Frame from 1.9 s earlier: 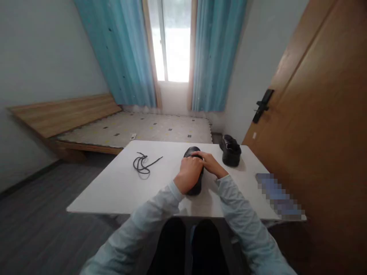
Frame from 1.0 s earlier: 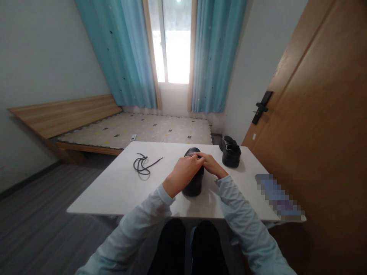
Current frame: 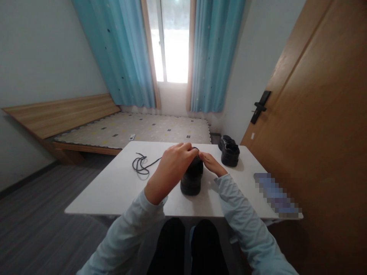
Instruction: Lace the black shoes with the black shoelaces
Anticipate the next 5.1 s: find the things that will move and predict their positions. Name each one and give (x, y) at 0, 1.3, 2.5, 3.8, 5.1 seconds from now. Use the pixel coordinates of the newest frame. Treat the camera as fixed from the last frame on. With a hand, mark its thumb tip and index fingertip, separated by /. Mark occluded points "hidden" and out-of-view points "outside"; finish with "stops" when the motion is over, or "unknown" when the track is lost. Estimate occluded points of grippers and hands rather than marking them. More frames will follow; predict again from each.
black leather shoe: (192, 173) (193, 172) (191, 171) (161, 153) (133, 161)
gray insole: hidden (155, 163) (138, 162) (138, 162) hidden
left hand: (193, 156)/(196, 156) (150, 173)/(156, 169) (178, 170)/(178, 163) (160, 162)/(165, 158) (161, 157)/(163, 157)
right hand: (199, 153)/(190, 157) (194, 164)/(191, 157) (196, 164)/(190, 156) (199, 154)/(196, 149) (212, 150)/(211, 144)

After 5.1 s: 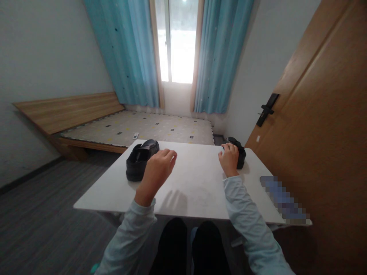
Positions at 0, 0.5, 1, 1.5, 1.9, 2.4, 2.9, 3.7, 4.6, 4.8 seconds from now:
black leather shoe: (237, 153) (234, 151) (234, 153) (220, 156) (208, 164) (203, 171) (201, 174) (201, 177) stops
black shoelace: hidden hidden hidden hidden hidden (202, 162) (202, 162) (201, 161) (206, 159) (209, 158)
left hand: (174, 157)/(175, 157) (197, 163)/(199, 163) (196, 168)/(200, 167) (193, 164)/(196, 163) (191, 158)/(192, 157) (195, 160)/(195, 159) (198, 163)/(199, 158) (197, 170)/(201, 158) (199, 170)/(203, 162) (199, 170)/(203, 163)
right hand: (222, 152)/(220, 146) (236, 155)/(235, 150) (234, 156)/(234, 152) (216, 161)/(217, 159) (202, 175)/(204, 172) (195, 187)/(198, 183) (197, 190)/(197, 185) (203, 159)/(202, 161) (205, 158)/(209, 156) (211, 151)/(214, 152)

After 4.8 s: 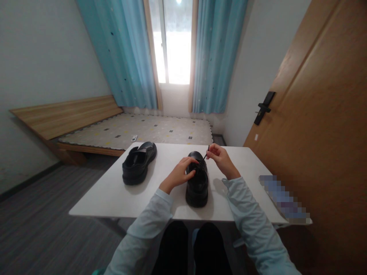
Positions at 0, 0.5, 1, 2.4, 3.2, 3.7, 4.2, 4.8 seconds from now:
black shoelace: (204, 159) (205, 157) (198, 166) (205, 171) (203, 172) (203, 172) (202, 168) (201, 169)
right hand: (205, 152)/(209, 152) (214, 149)/(216, 148) (200, 172)/(202, 165) (201, 165)/(204, 163) (201, 169)/(200, 167) (201, 169)/(201, 167) (202, 166)/(204, 164) (200, 168)/(201, 167)

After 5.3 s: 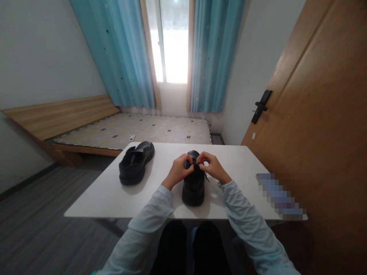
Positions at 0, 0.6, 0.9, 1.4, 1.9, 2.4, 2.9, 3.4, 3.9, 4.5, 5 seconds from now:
black shoelace: (197, 166) (195, 165) (194, 166) (194, 166) (201, 169) (201, 168) (201, 168) (200, 168) (201, 157) (202, 157) (201, 166)
left hand: (192, 166)/(192, 164) (186, 156)/(183, 155) (179, 152)/(176, 150) (182, 155)/(182, 155) (196, 167)/(196, 162) (193, 167)/(195, 162) (192, 167)/(195, 162) (193, 167)/(194, 162) (191, 167)/(194, 162) (192, 167)/(193, 162) (192, 163)/(193, 163)
right hand: (199, 165)/(199, 163) (209, 151)/(211, 152) (204, 155)/(207, 156) (201, 163)/(202, 162) (196, 165)/(198, 165) (197, 163)/(199, 163) (197, 161)/(200, 162) (197, 168)/(199, 160) (208, 154)/(211, 152) (212, 152)/(212, 151) (204, 153)/(206, 154)

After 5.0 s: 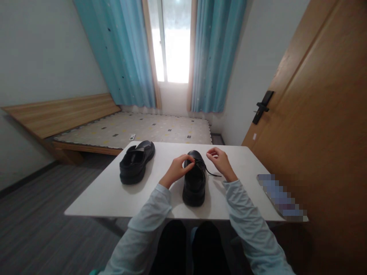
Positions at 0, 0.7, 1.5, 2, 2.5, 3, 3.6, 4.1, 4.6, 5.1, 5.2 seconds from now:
black shoelace: (202, 167) (189, 166) (188, 168) (189, 167) (190, 168) (189, 163) (189, 161) (190, 158) (197, 161) (200, 165) (200, 165)
left hand: (194, 164)/(194, 163) (193, 165)/(192, 165) (195, 164)/(194, 162) (192, 164)/(192, 164) (188, 165)/(190, 164) (187, 159)/(188, 158) (189, 156)/(187, 154) (185, 153)/(184, 155) (191, 158)/(191, 161) (197, 166)/(193, 161) (196, 168)/(193, 161)
right hand: (206, 154)/(208, 155) (196, 174)/(192, 158) (196, 174)/(192, 158) (196, 174)/(193, 158) (197, 173)/(193, 157) (197, 174)/(192, 157) (198, 174)/(193, 157) (198, 174)/(193, 158) (202, 158)/(204, 163) (199, 163)/(202, 163) (199, 162)/(202, 163)

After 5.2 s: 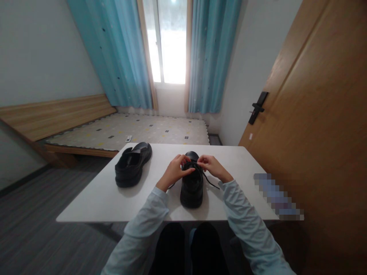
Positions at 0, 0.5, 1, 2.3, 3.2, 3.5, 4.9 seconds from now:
left hand: (193, 169)/(190, 162) (191, 169)/(190, 162) (190, 169)/(189, 163) (190, 169)/(189, 163) (189, 163)/(187, 164) (187, 161)/(186, 163) (186, 166)/(187, 162)
right hand: (196, 164)/(198, 164) (196, 161)/(197, 160) (202, 157)/(204, 154) (207, 151)/(211, 151) (195, 164)/(196, 156) (192, 173)/(190, 158) (193, 173)/(192, 158)

